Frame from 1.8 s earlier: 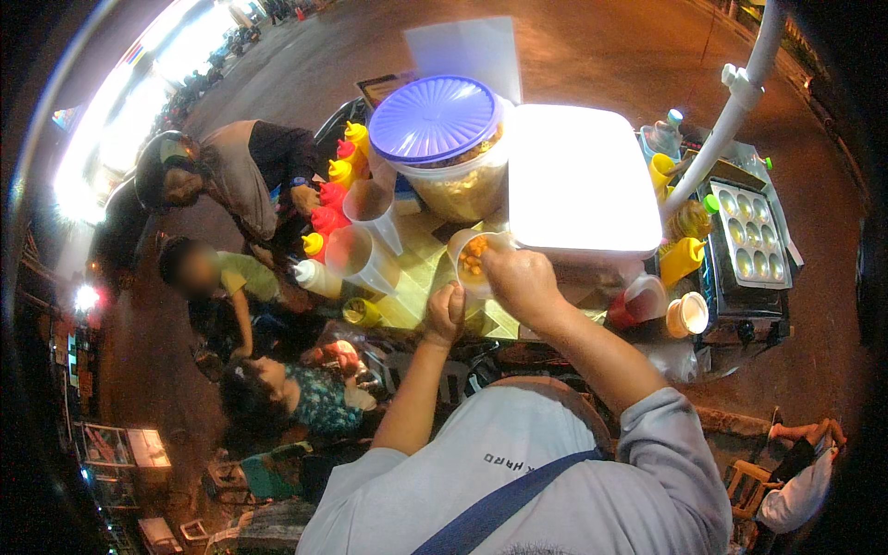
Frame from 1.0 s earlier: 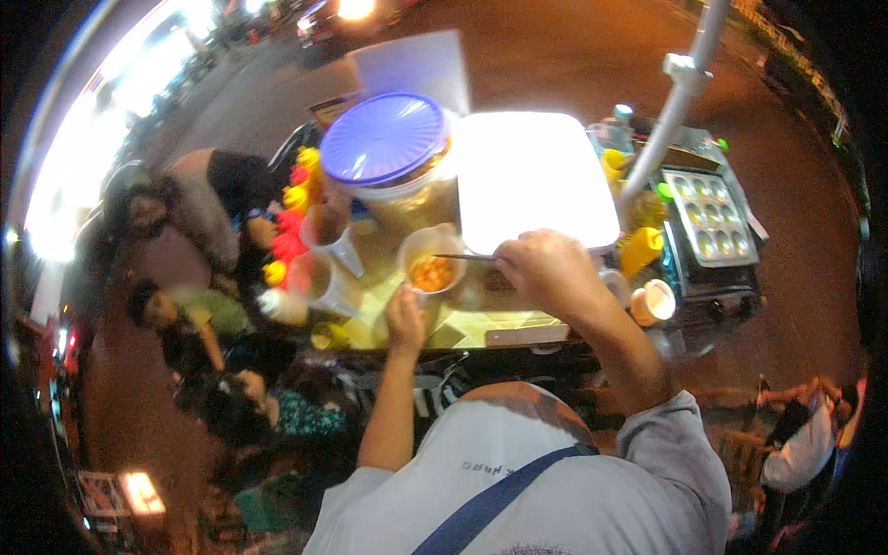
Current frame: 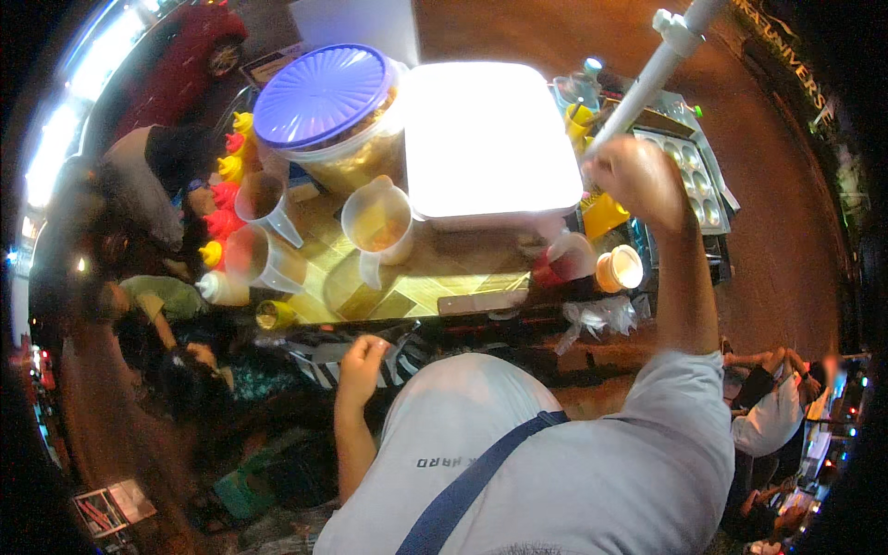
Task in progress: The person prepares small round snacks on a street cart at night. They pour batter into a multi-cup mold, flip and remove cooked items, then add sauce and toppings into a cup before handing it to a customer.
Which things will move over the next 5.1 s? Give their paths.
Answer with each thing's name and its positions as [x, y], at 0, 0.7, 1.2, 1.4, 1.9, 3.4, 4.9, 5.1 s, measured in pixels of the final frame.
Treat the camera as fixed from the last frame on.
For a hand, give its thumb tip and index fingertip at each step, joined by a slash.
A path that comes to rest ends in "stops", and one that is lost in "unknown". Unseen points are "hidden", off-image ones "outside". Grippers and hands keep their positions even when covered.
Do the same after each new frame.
small white paper cup: [623, 268] [623, 268] [623, 268] [623, 268] hidden [618, 267] [416, 300] [386, 324]
small clear plastic bag: hidden hidden hidden hidden [577, 245] [500, 296] [401, 333] [398, 356]
left hand: [380, 339]/[385, 343] [461, 334]/[456, 330] [467, 328]/[461, 316] [520, 294]/[512, 262] [570, 254]/[569, 244] [480, 287]/[481, 292] [407, 340]/[406, 321] [395, 341]/[393, 314]
right hand: [600, 168]/[609, 170] [586, 250]/[596, 244] [590, 247]/[594, 248] [587, 249]/[594, 250] [589, 250]/[593, 248] [609, 281]/[630, 242] [433, 306]/[394, 267] [402, 329]/[360, 300]

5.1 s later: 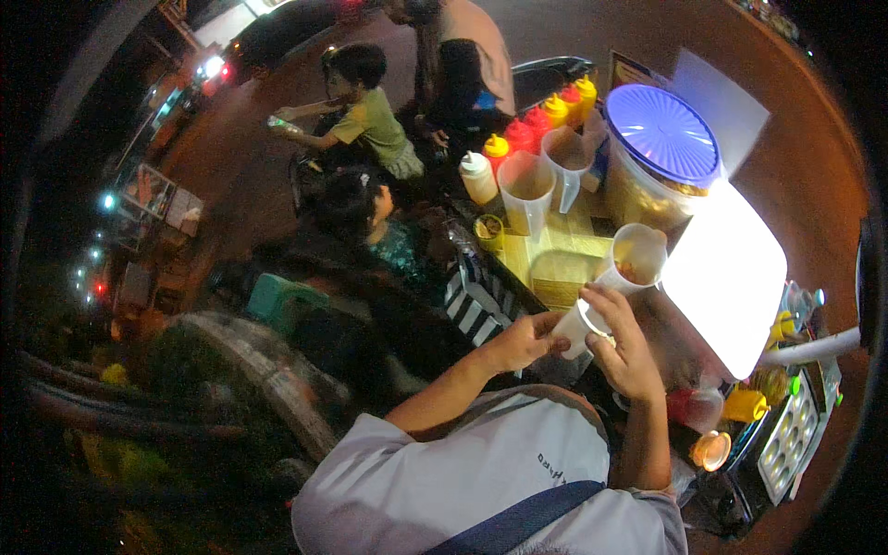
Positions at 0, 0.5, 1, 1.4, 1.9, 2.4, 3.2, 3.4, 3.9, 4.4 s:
translucent plastic measuring jug: [634, 259] [634, 259] [619, 292] [647, 291] [633, 283] [671, 219] [683, 218] [680, 213] stops
small white paper cup: [580, 326] [487, 295] [520, 295] [588, 292] [603, 283] [603, 281] [602, 279] [603, 276] hidden hidden
small clear plastic bag: [559, 354] [495, 342] [513, 336] hidden hidden hidden hidden hidden hidden hidden
left hand: [566, 342]/[575, 324] [484, 316]/[497, 288] [530, 320]/[529, 280] [588, 326]/[599, 272] [615, 307]/[625, 274] [612, 299]/[623, 275] [612, 300]/[614, 273] [615, 298]/[619, 266] [618, 296]/[619, 268] [617, 294]/[618, 251]
right hand: [591, 342]/[588, 295] [588, 310]/[592, 297] [637, 306]/[634, 305] [658, 264]/[675, 257] [609, 252]/[628, 241] [598, 249]/[610, 237] [599, 251]/[612, 239] [599, 249]/[610, 237] [597, 252]/[607, 239] [601, 254]/[614, 243]

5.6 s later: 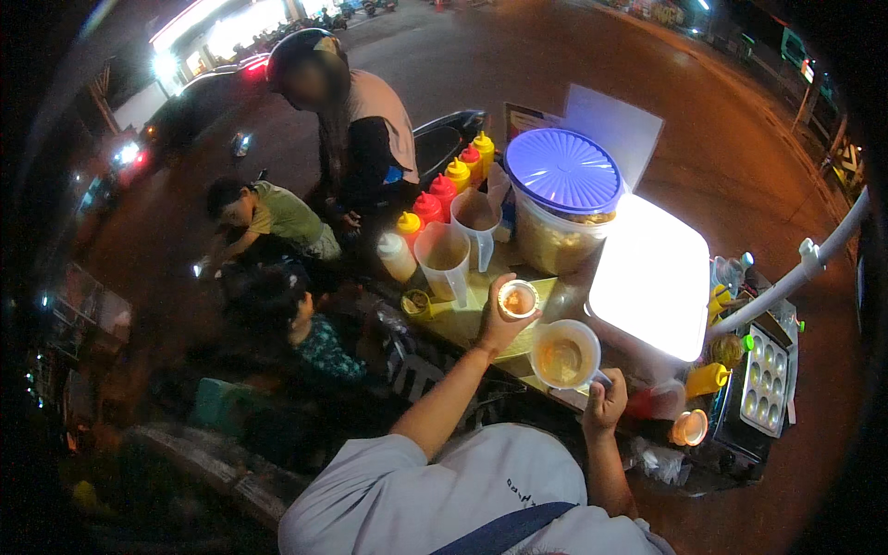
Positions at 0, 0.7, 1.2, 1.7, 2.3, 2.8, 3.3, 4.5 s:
translucent plastic measuring jug: [565, 355] [561, 354] [564, 352] [593, 292] [563, 277] [565, 272] [567, 271] [527, 265]
small white paper cup: [518, 300] [515, 299] [511, 298] [530, 310] [536, 312] [537, 311] [535, 313] [490, 333]
left hand: [537, 314]/[512, 277] [535, 312]/[510, 274] [531, 313]/[507, 277] [547, 330]/[530, 286] [546, 340]/[557, 311] [550, 332]/[550, 299] [551, 329]/[541, 296] [510, 352]/[491, 312]
right hand: [590, 380]/[591, 382] [577, 383]/[584, 380] [579, 379]/[586, 379] [583, 347]/[606, 337] [575, 347]/[572, 335] [577, 345]/[574, 334] [573, 334]/[579, 326] [554, 288]/[553, 284]

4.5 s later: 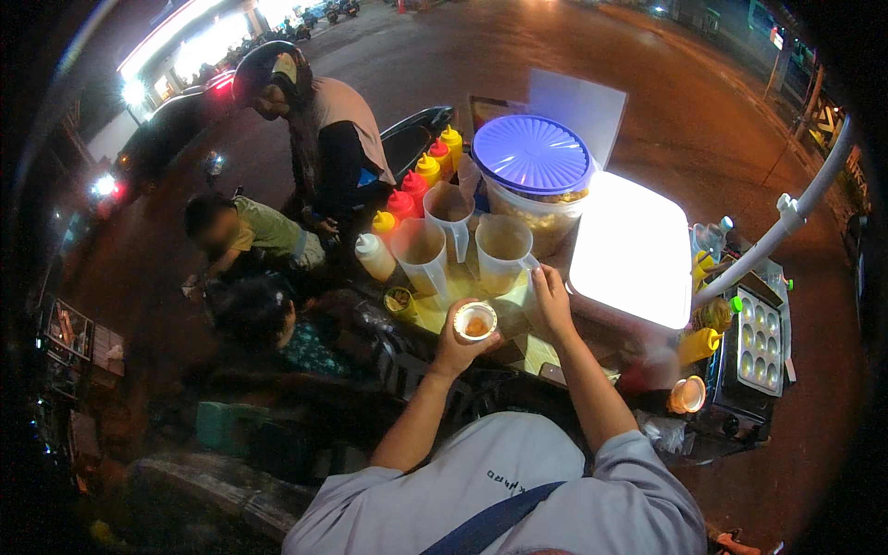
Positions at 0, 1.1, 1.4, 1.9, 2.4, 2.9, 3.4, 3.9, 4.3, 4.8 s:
small white paper cup: [475, 322] [532, 308] [533, 306] [545, 301] [636, 325] [702, 398] [691, 393] stops
left hand: [498, 339]/[474, 302] [540, 321]/[533, 299] [544, 325]/[535, 297] [541, 327]/[535, 302] [522, 314]/[517, 300] [514, 310]/[507, 299] [535, 313]/[526, 301] [534, 326]/[528, 314] stops
right hand: [534, 271]/[533, 267] [528, 326]/[538, 282] [528, 326]/[537, 280] [539, 323]/[557, 274] [621, 352]/[670, 308] [694, 403]/[724, 387] [587, 359]/[590, 337] [423, 315]/[409, 304] [418, 310]/[406, 301] [405, 308]/[403, 301]

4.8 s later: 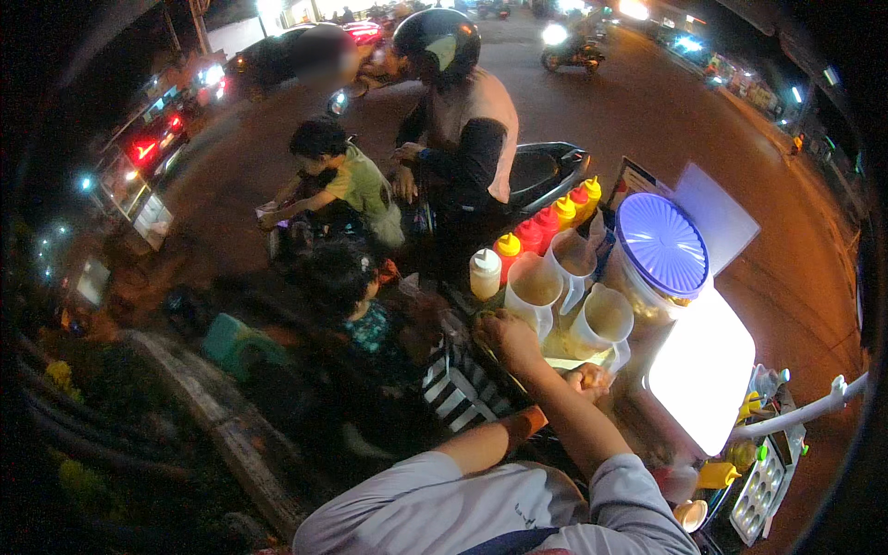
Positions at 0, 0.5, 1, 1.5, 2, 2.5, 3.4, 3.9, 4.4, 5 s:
small clear plastic bag: [590, 380] [593, 379] [594, 392] [586, 392] [582, 395] [581, 393] [581, 394] stops
left hand: [588, 402]/[589, 387] [588, 394]/[588, 380] [594, 386]/[594, 381] [592, 376]/[592, 370] [586, 370]/[588, 366] [587, 370]/[589, 363] [585, 369]/[588, 369] [582, 371]/[583, 374] [589, 375]/[588, 379] [589, 383]/[588, 375]
right hand: [486, 332]/[485, 324] [509, 339]/[507, 327] [617, 384]/[615, 382] [608, 392]/[614, 389] [591, 393]/[599, 387] [586, 394]/[600, 389] [601, 383]/[600, 381] [604, 382]/[596, 389] [599, 381]/[596, 383] [600, 391]/[599, 391]

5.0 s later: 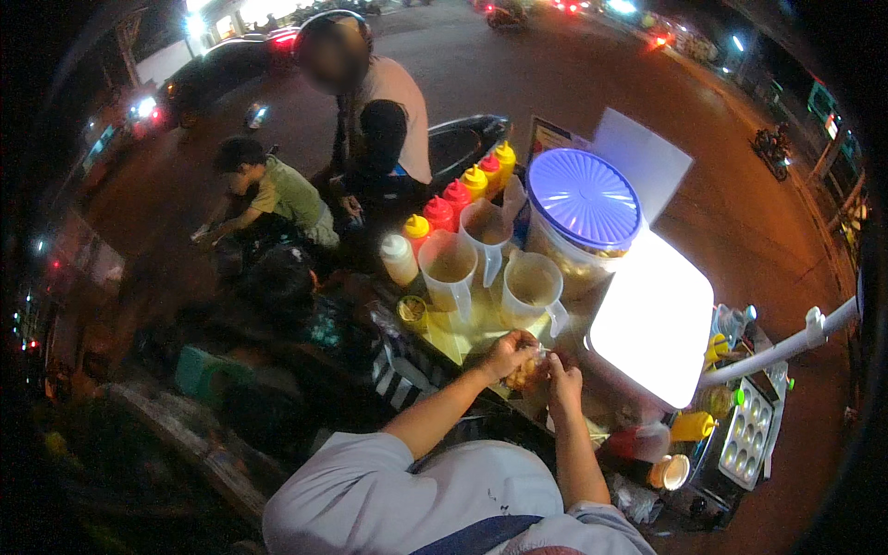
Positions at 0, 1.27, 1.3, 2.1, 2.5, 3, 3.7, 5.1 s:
small clear plastic bag: [529, 369] [534, 372] [534, 367] [523, 376] [510, 361] [533, 361] [531, 370] [538, 370]
left hand: [536, 351]/[534, 343] [545, 353]/[542, 345] [545, 352]/[542, 344] [535, 358]/[534, 345] [536, 359]/[540, 345] [541, 354]/[544, 346] [543, 352]/[538, 342] [550, 363]/[549, 338]
right hand: [549, 357]/[550, 358] [503, 260]/[506, 246] [503, 260]/[507, 245] [509, 336]/[511, 313] [497, 381]/[500, 357] [510, 391]/[506, 375] [541, 431]/[546, 426] [565, 438]/[566, 428]

